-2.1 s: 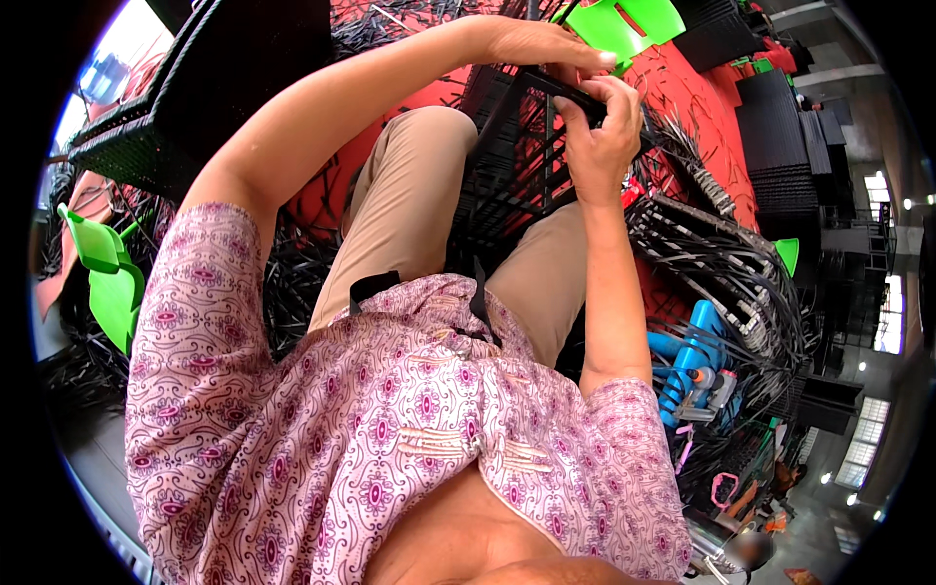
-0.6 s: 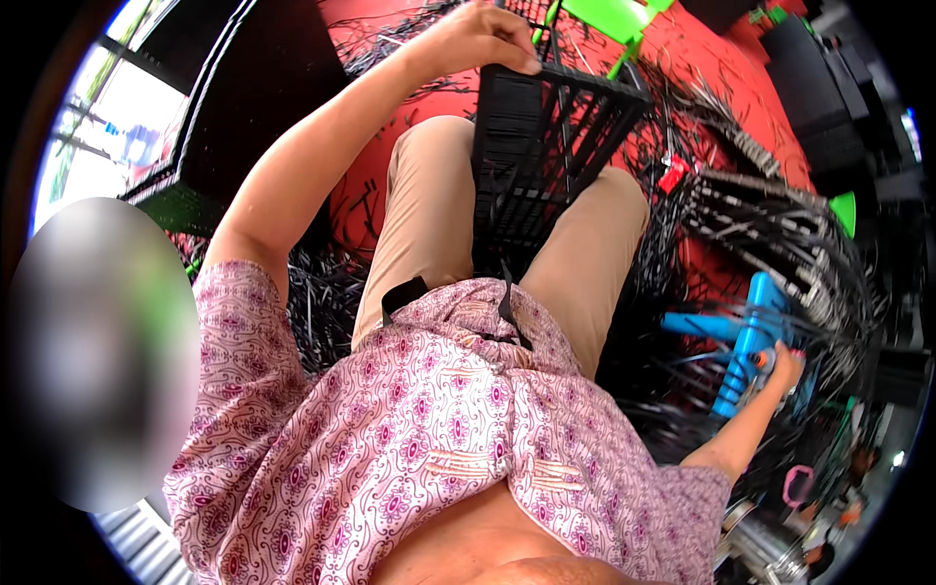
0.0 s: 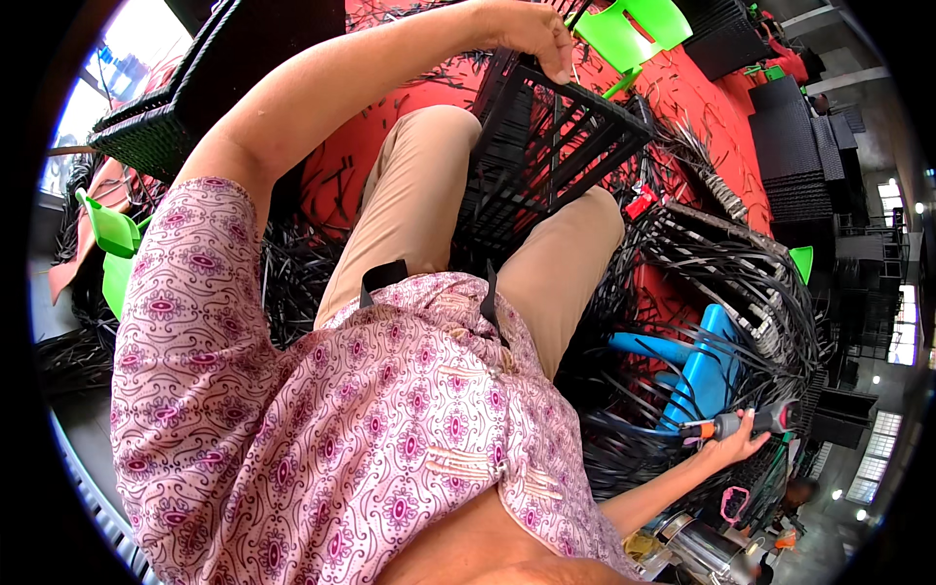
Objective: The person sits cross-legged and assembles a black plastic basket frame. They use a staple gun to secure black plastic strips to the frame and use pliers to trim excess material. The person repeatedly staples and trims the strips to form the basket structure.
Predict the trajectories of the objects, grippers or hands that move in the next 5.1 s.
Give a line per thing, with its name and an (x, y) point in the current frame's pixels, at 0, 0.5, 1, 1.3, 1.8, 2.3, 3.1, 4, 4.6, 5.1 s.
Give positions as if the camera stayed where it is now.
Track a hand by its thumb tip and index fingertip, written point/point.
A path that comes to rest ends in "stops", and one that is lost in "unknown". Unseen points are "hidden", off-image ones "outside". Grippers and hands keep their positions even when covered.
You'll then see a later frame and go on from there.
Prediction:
black woven basket frame: (544, 151) (543, 150) (523, 139) (520, 139) (519, 140) (530, 152) (530, 117) (537, 133) stops
gray and red staple gun: (746, 423) (671, 244) (558, 181) (559, 178) (554, 175) (597, 183) (720, 380) (716, 388) stops
purple-handled pliers: (694, 451) (694, 451) (694, 451) (694, 451) (694, 451) (694, 451) (694, 451) (735, 462) (583, 228) (603, 118)
black plastic strip: (553, 143) (553, 139) hidden hidden hidden hidden hidden (529, 226) (547, 165) (550, 182)
left hand: (553, 83)/(553, 78) (555, 81)/(556, 75) (560, 93)/(569, 88) (562, 92)/(570, 87) (561, 93)/(569, 88) (562, 90)/(568, 83) (547, 64)/(548, 57) (523, 226)/(528, 217) (560, 190)/(577, 187) (541, 207)/(547, 219)
right hand: (752, 410)/(767, 428) (613, 282)/(652, 259) (554, 232)/(595, 178) (552, 228)/(596, 174) (543, 225)/(592, 170) (573, 231)/(610, 197) (720, 364)/(736, 379) (738, 459)/(742, 469) (543, 275)/(568, 203) (592, 148)/(634, 103)

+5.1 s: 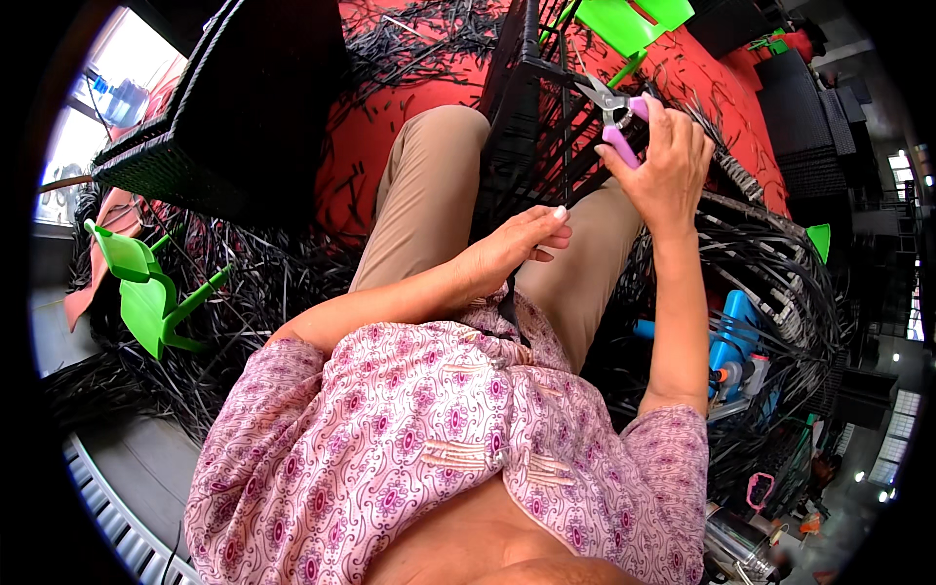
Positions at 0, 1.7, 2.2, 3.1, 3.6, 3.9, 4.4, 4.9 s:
black woven basket frame: (544, 132) hidden hidden (570, 95) (559, 106) stops
purple-handled pliers: (617, 117) (726, 434) stops
long black plastic strip: hidden hidden (499, 196) (480, 186) (485, 191) stops
right hand: (608, 147)/(648, 99) (718, 309)/(739, 308) (479, 234)/(482, 210) (466, 232)/(472, 229) stops

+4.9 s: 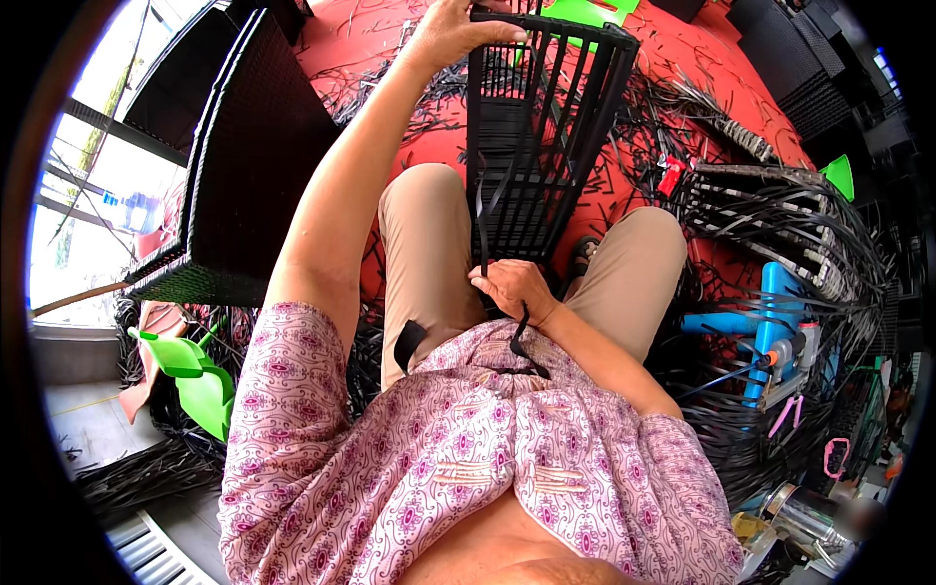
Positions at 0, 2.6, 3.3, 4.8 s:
black woven basket frame: (538, 132) hidden (529, 84) (530, 92)
right hand: (475, 281)/(481, 280) (537, 214)/(542, 203) (571, 150)/(584, 146) (558, 142)/(573, 130)

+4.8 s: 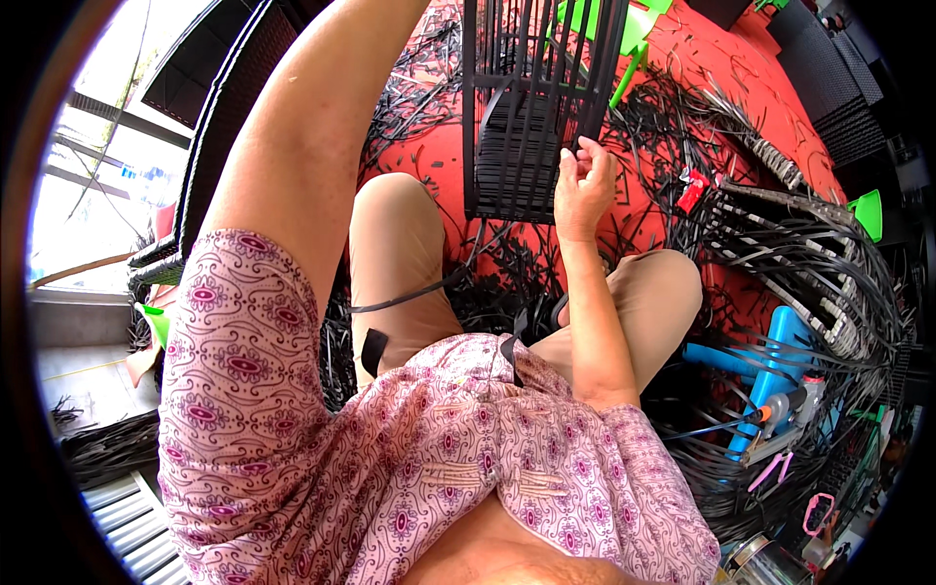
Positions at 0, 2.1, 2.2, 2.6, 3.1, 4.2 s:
black woven basket frame: (535, 95) hidden (538, 118) (549, 102) (556, 113) (519, 237)
long black plastic strip: (468, 266) (468, 266) (468, 266) (480, 207) (485, 192) (493, 266)
right hand: (563, 153)/(581, 142) (512, 148)/(524, 153) (506, 151)/(519, 155) (492, 191)/(494, 186) (477, 196)/(468, 198) (524, 213)/(520, 206)

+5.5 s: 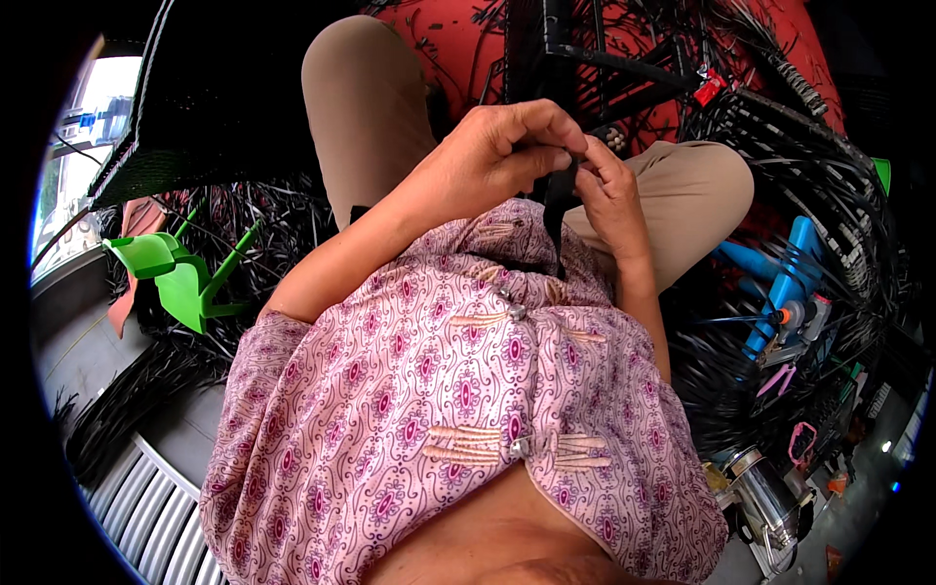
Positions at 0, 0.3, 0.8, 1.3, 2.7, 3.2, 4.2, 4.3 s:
black woven basket frame: (592, 66) (592, 66) (584, 73) (574, 58) (559, 36) (564, 43) (566, 50) (566, 50)
long black plastic strip: (576, 158) (576, 112) (597, 28) outside outside (586, 12) outside outside
left hand: (565, 160)/(575, 151) (588, 90)/(588, 84) (570, 77)/(579, 37) (574, 71)/(577, 41) (592, 83)/(589, 54) (578, 74)/(582, 35) (569, 70)/(585, 52) (567, 70)/(584, 52)
right hand: (572, 172)/(561, 140) (557, 111)/(562, 102) (592, 23)/(587, 25) outside outside outside outside/(570, 2) outside

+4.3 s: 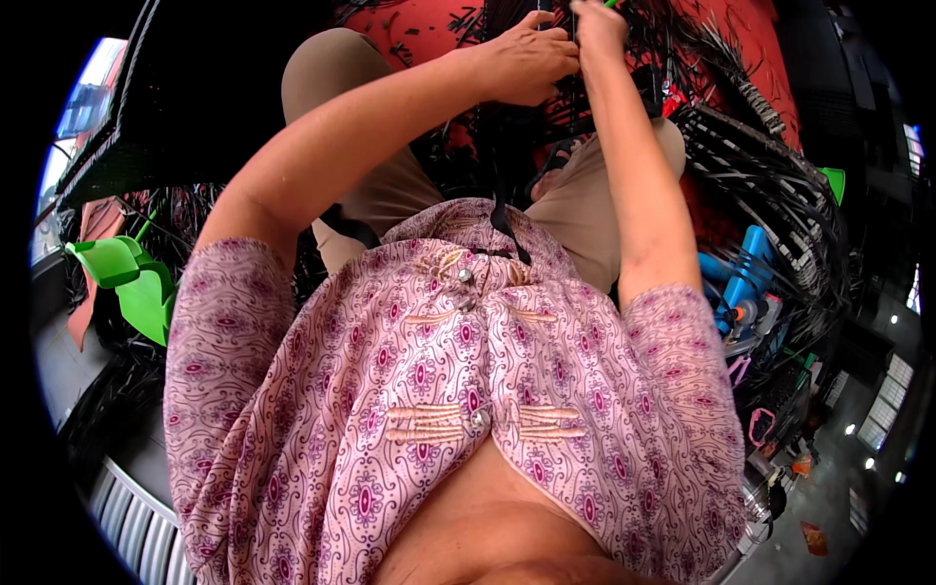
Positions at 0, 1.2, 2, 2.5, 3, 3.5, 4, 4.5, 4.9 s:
black woven basket frame: (548, 73) (544, 70) (535, 86) (529, 75) (539, 70) (525, 69) stops
long black plastic strip: (573, 22) (565, 38) (540, 48) (585, 14) (517, 101) (558, 27) (529, 50) stops
left hand: (546, 90)/(563, 74) (558, 30)/(563, 11) (539, 87)/(562, 66) (552, 85)/(557, 70) (585, 68)/(600, 66) outside/(584, 10) (513, 38)/(511, 46) (538, 65)/(508, 59) (535, 77)/(507, 57)
right hand: (568, 3)/(561, 15) (547, 46)/(554, 45) (532, 61)/(539, 61) (598, 42)/(600, 36) (524, 102)/(526, 91) (533, 65)/(547, 66) (535, 54)/(542, 59) (535, 50)/(536, 52) (532, 50)/(535, 53)

